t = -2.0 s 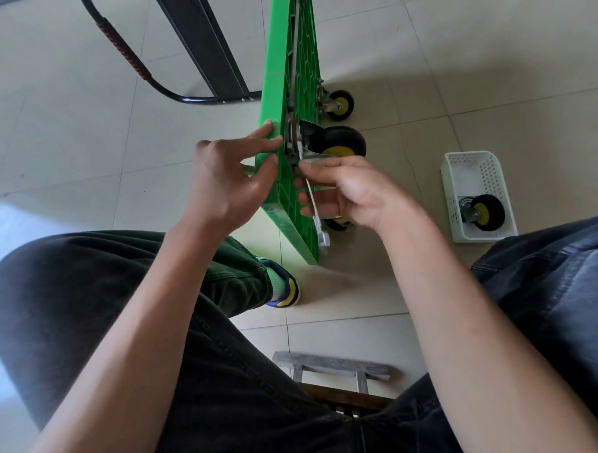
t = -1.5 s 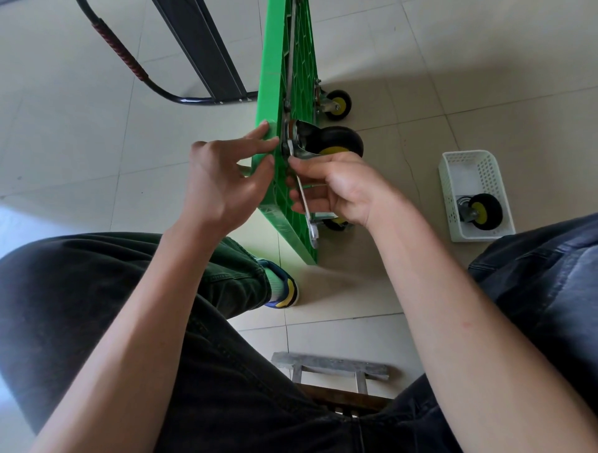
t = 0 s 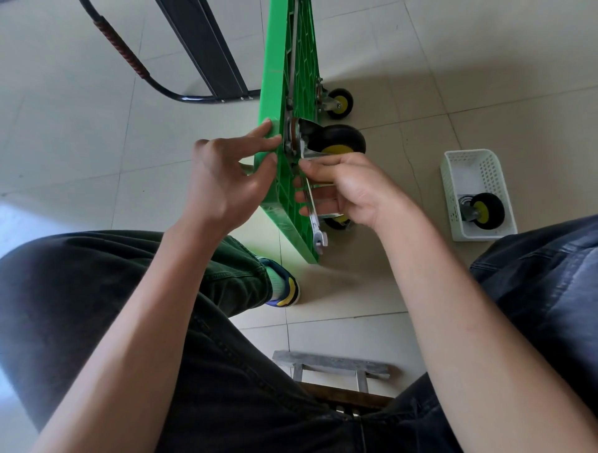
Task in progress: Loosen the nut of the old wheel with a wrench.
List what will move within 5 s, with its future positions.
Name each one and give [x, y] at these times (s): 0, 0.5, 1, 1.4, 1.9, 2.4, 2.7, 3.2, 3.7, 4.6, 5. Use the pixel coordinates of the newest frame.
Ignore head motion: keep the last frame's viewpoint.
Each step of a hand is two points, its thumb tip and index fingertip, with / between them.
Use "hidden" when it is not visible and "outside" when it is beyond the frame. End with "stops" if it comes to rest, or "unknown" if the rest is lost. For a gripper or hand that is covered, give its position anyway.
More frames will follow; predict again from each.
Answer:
silver open-end wrench: [310, 196] [302, 188] [301, 198] [312, 190] [309, 173] [311, 199] [312, 194] [304, 189] [309, 198] stops
right hand: [298, 169]/[298, 173] [287, 160]/[290, 169] [288, 172]/[291, 173] [297, 174]/[299, 161] [302, 173]/[301, 158] [298, 172]/[300, 168] [297, 167]/[298, 170] [288, 162]/[290, 169] [294, 171]/[297, 163] [298, 172]/[301, 157] [296, 174]/[295, 170]

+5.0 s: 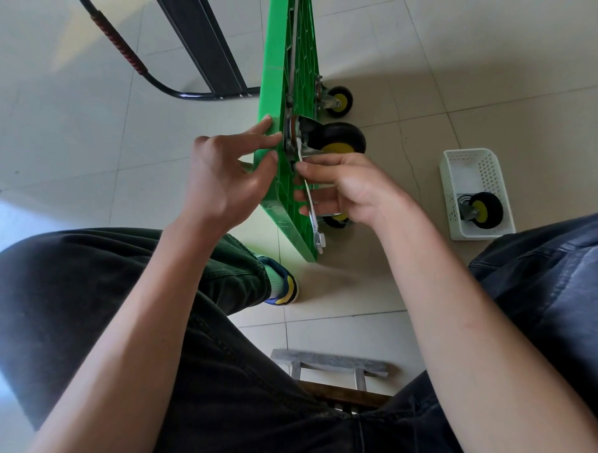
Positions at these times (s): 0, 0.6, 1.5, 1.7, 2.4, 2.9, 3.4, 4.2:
silver open-end wrench: [309, 196] [302, 194] [318, 173] [313, 198] [311, 185] [303, 190] [309, 169] [311, 192]
right hand: [296, 173]/[295, 169] [289, 169]/[292, 166] [310, 173]/[311, 155] [301, 174]/[304, 167] [291, 157]/[294, 165] [292, 174]/[295, 167] [307, 174]/[306, 158] [294, 166]/[295, 173]

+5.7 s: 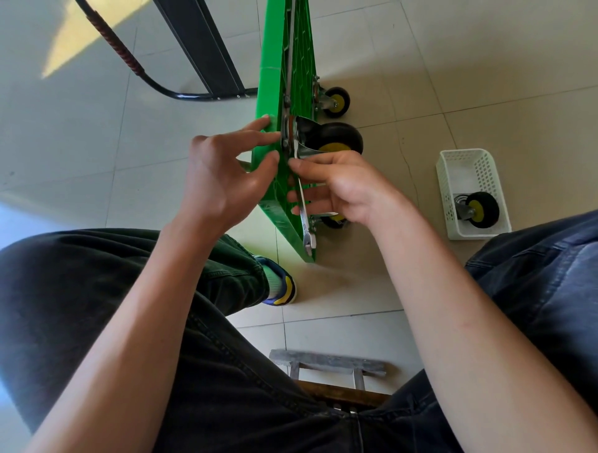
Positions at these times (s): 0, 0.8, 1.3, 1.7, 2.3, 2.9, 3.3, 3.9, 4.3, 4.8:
silver open-end wrench: [302, 199] [303, 171] [313, 199] [319, 214] [307, 204] [302, 208] stops
right hand: [290, 168]/[289, 173] [296, 173]/[298, 160] [301, 178]/[305, 168] [303, 191]/[304, 194] [292, 182]/[294, 189] [295, 195]/[291, 188] [293, 192]/[291, 188] [290, 196]/[287, 189] [288, 199]/[288, 191] [297, 211]/[290, 190]

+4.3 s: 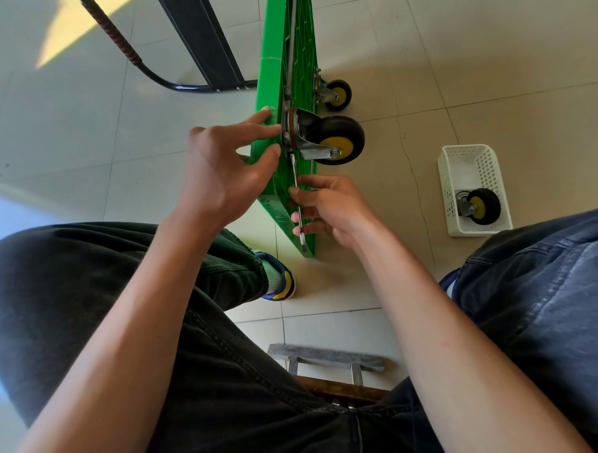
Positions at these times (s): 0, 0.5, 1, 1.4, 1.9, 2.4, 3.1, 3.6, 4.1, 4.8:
silver open-end wrench: [298, 203] [301, 206] [314, 180] [317, 206] [312, 201] [302, 198] [303, 190] [303, 205] [314, 181] [313, 198]
right hand: [289, 194]/[289, 185] [297, 206]/[291, 185] [314, 190]/[306, 169] [312, 211]/[312, 191] [303, 190]/[301, 191] [293, 183]/[292, 190] [293, 175]/[292, 182] [299, 201]/[299, 190] [316, 191]/[309, 178] [303, 185]/[300, 191]

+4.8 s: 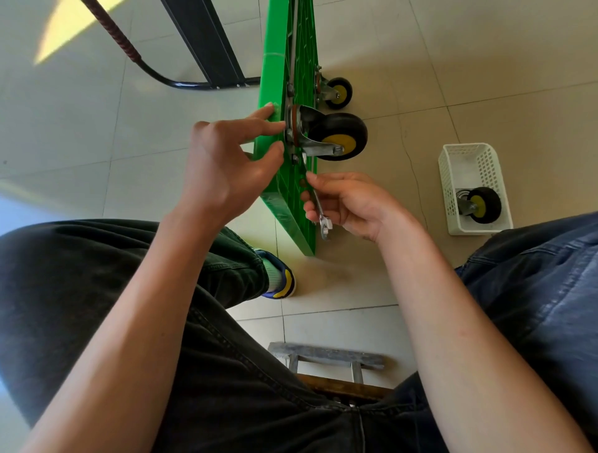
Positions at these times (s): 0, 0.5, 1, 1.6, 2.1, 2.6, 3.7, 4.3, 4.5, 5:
silver open-end wrench: [315, 195] [307, 190] [304, 201] [313, 176] [312, 211] [314, 190] [317, 186] [310, 187] [303, 185] [301, 204]
right hand: [305, 182]/[302, 188] [295, 172]/[296, 180] [296, 186]/[296, 186] [313, 184]/[306, 171] [304, 197]/[302, 197] [303, 173]/[299, 185] [301, 169]/[303, 177] [296, 168]/[297, 177] [293, 165]/[293, 172] [298, 186]/[295, 192]

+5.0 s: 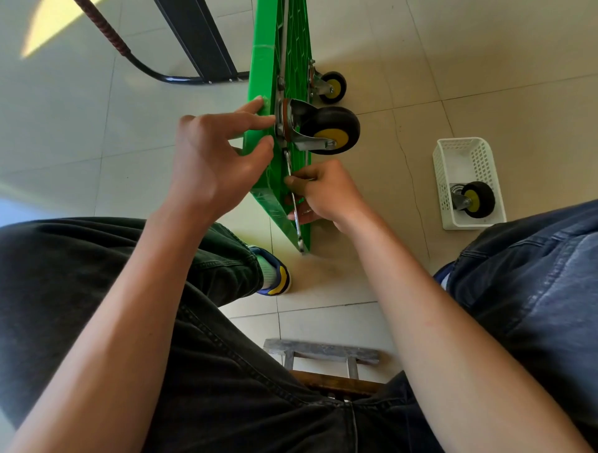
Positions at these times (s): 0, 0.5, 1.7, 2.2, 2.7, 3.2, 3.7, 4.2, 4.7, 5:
silver open-end wrench: [294, 200] [306, 166] [296, 190] [293, 198] [296, 197] [302, 169] [309, 205] [304, 195] [298, 179] [296, 183]
right hand: [290, 181]/[288, 187] [303, 171]/[296, 166] [284, 163]/[284, 174] [284, 172]/[285, 185] [289, 170]/[288, 180] [300, 174]/[293, 167] [302, 183]/[299, 186] [290, 169]/[289, 181] [284, 155]/[283, 161] [284, 165]/[284, 169]

